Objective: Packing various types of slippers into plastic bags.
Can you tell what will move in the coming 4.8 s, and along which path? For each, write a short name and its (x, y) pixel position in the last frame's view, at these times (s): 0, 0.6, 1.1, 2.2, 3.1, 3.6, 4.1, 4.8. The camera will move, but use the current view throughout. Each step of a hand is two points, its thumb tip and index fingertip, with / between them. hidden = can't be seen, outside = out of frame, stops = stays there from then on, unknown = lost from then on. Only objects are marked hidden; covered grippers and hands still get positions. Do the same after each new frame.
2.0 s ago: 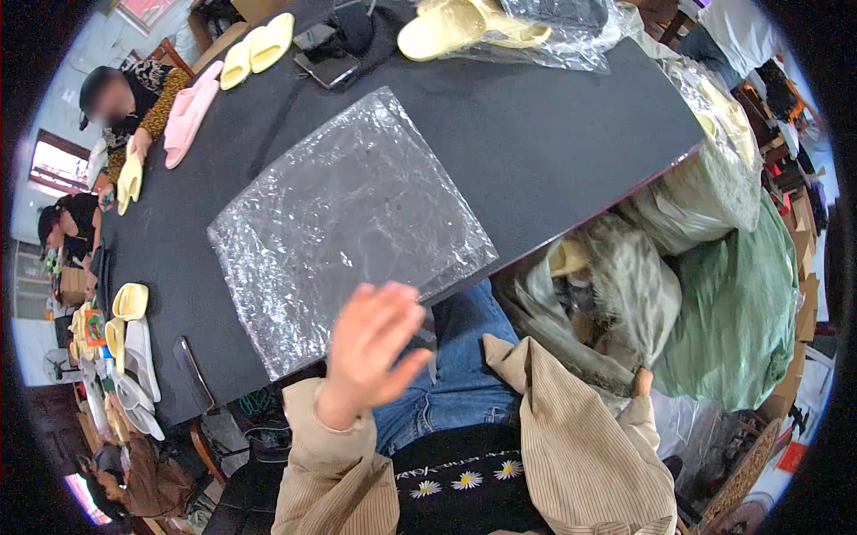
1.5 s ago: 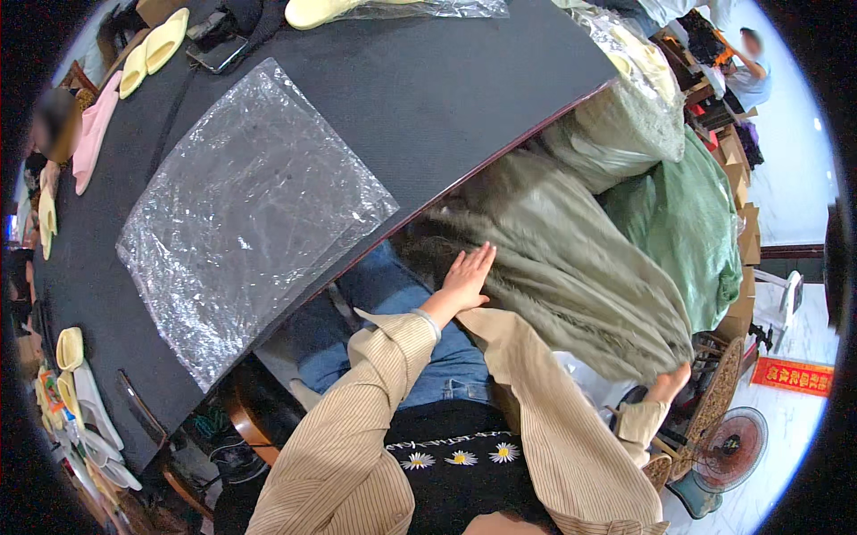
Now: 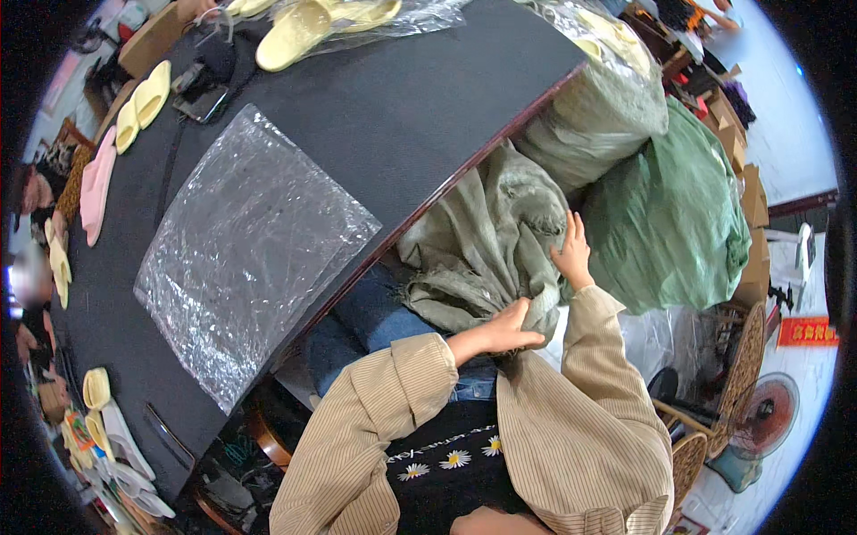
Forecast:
grey-green woven sack: (489, 241) (508, 247) (485, 246) (521, 236) (393, 366) stops
pair of yellow slippers: hidden hidden hidden (514, 211) (480, 232) (575, 164) (248, 235) (239, 250)
clear plastic bag: hidden hidden hidden (524, 220) (480, 232) (580, 153) (266, 220) (259, 244)
left hand: (544, 332)/(532, 302) (467, 306)/(462, 296) (368, 255)/(360, 251) (409, 255)/(402, 235) (378, 349)/(372, 319) (265, 306)/(229, 282) (271, 299)/(236, 274) (252, 304)/(231, 287)
right hand: (555, 248)/(570, 217) (526, 366)/(515, 347) (511, 334)/(507, 329) (522, 139)/(524, 125) (503, 245)/(499, 244) (622, 201)/(601, 172) (285, 274)/(266, 235) (317, 326)/(315, 316)

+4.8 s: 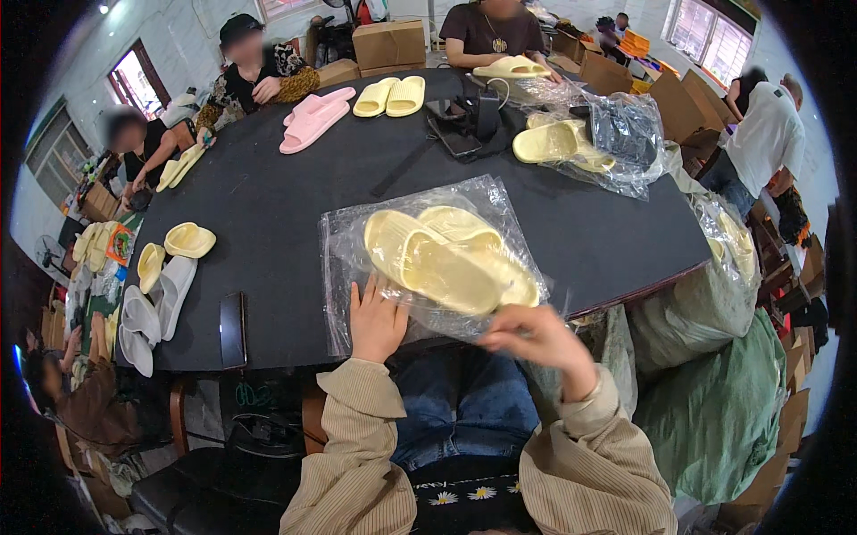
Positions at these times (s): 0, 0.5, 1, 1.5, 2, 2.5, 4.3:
pair of yellow slippers: (449, 261) (412, 259) (394, 260) (434, 237) (434, 237) (434, 237) (370, 264)
clear plastic bag: (449, 267) (389, 266) (385, 263) (425, 254) (438, 254) stops
left hand: (405, 304)/(394, 281) (415, 309)/(405, 284) (421, 309)/(407, 283) (401, 299)/(396, 288) (355, 293)/(334, 266) (331, 306)/(315, 265) (360, 272)/(371, 253)
right hand: (486, 339)/(485, 333) (324, 263)/(315, 258) (463, 224)/(475, 219) (541, 272)/(542, 279) (552, 274)/(558, 262) (561, 278)/(565, 272) (497, 271)/(503, 239)

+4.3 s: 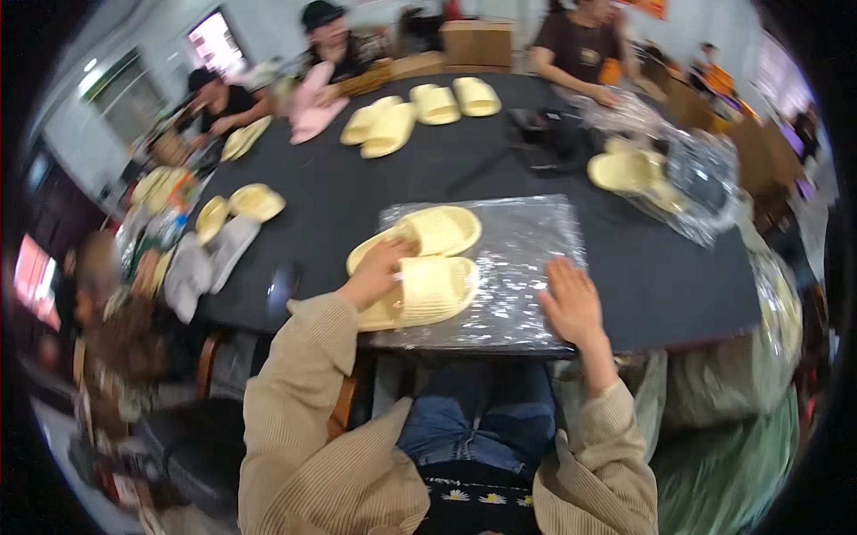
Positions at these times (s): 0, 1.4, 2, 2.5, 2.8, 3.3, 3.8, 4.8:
pair of yellow slippers: (418, 265) (209, 221) stops
pair of yellow slippers: hidden hidden hidden hidden (587, 371) (706, 398) (608, 199) (504, 273)
clear plastic bag: hidden hidden hidden hidden (590, 371) (699, 407) (607, 227) (478, 280)
left hand: (407, 272)/(420, 255) (461, 331)/(455, 288) (451, 326)/(446, 280) (440, 328)/(437, 283) (451, 328)/(445, 283) (455, 333)/(445, 290) (463, 330)/(453, 287) (421, 282)/(433, 265)
right hand: (541, 293)/(553, 262) (535, 314)/(547, 278) (575, 390)/(576, 392) (556, 393)/(557, 398) (583, 378)/(584, 382) (695, 463)/(700, 453) (586, 337)/(567, 322) (568, 298)/(573, 268)

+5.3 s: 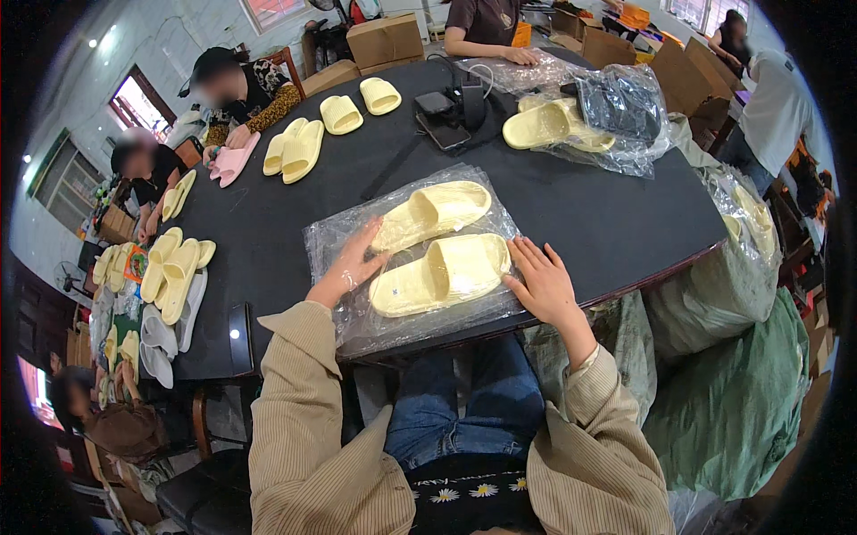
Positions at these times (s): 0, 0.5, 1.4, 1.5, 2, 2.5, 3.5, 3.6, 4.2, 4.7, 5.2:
grey-green woven sack: (609, 341) (609, 341) (609, 341) (609, 341) (609, 341) (609, 341) (617, 363) (606, 359) (596, 371) (590, 366) (614, 381)
pair of yellow slippers: (438, 247) (437, 244) (117, 270) (121, 321) stops
clear plastic bag: (418, 257) (413, 255) (390, 269) (390, 269) (420, 257) (429, 259) stops
left hand: (389, 256)/(382, 216) (433, 252)/(437, 224) (141, 256)/(126, 247) (185, 233)/(167, 215) (412, 325)/(406, 288) (400, 341)/(392, 304) (394, 335)/(388, 300) (389, 335)/(383, 300) (387, 334)/(380, 299) unknown
right hand: (508, 276)/(513, 241) (507, 279)/(509, 247) (517, 278)/(517, 246) (524, 278)/(522, 249) (511, 327)/(503, 294) (479, 280)/(475, 249) (601, 351)/(609, 348) (587, 352)/(595, 349) (505, 361)/(509, 348) (524, 372)/(523, 364) (666, 413)/(669, 415)

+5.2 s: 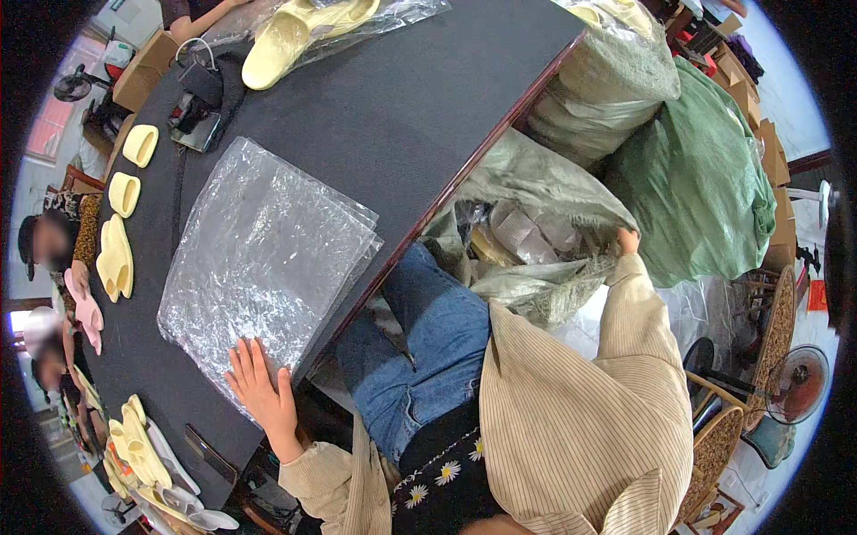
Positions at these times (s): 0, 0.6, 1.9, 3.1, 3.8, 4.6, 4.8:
grey-green woven sack: (533, 227) (502, 223) (461, 281) stops
pair of light grey slippers: (525, 234) (525, 234) (496, 248) (523, 257) (235, 320) (209, 265) (209, 265)
clear plastic bag: (525, 234) hidden (506, 232) (531, 236) (362, 167) (216, 270) (216, 270)
left hand: (278, 368)/(248, 342) (277, 373)/(247, 346) (297, 358)/(260, 333) (294, 357)/(257, 332) (295, 356)/(258, 332) (260, 382)/(238, 374) (223, 382)/(197, 381)
right hand: (606, 227)/(609, 226) (523, 229)/(537, 235) (506, 154)/(509, 145) (543, 215)/(543, 215) (468, 104)/(426, 9) (334, 282)/(296, 255) unknown

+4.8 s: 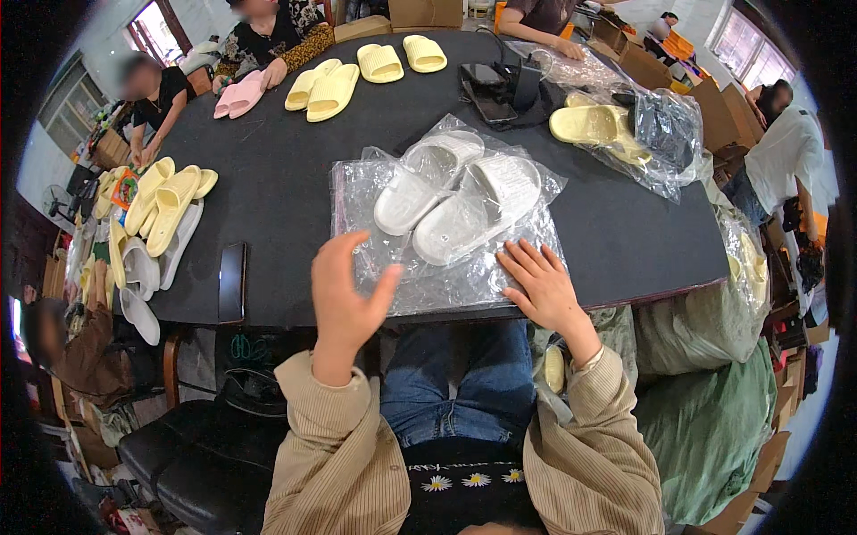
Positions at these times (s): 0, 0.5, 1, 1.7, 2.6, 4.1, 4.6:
pair of light grey slippers: (455, 195) (455, 207) (439, 221) (446, 229) (398, 233) (182, 160) (182, 160)
clear plastic bag: (455, 203) (446, 215) (429, 224) (439, 230) (426, 232) (439, 229) (444, 231)
left hand: (392, 263)/(371, 240) (406, 294)/(407, 287) (347, 300)/(347, 294) (317, 287)/(330, 268) (386, 239)/(386, 230) (443, 312)/(435, 262) (452, 317)/(454, 263)

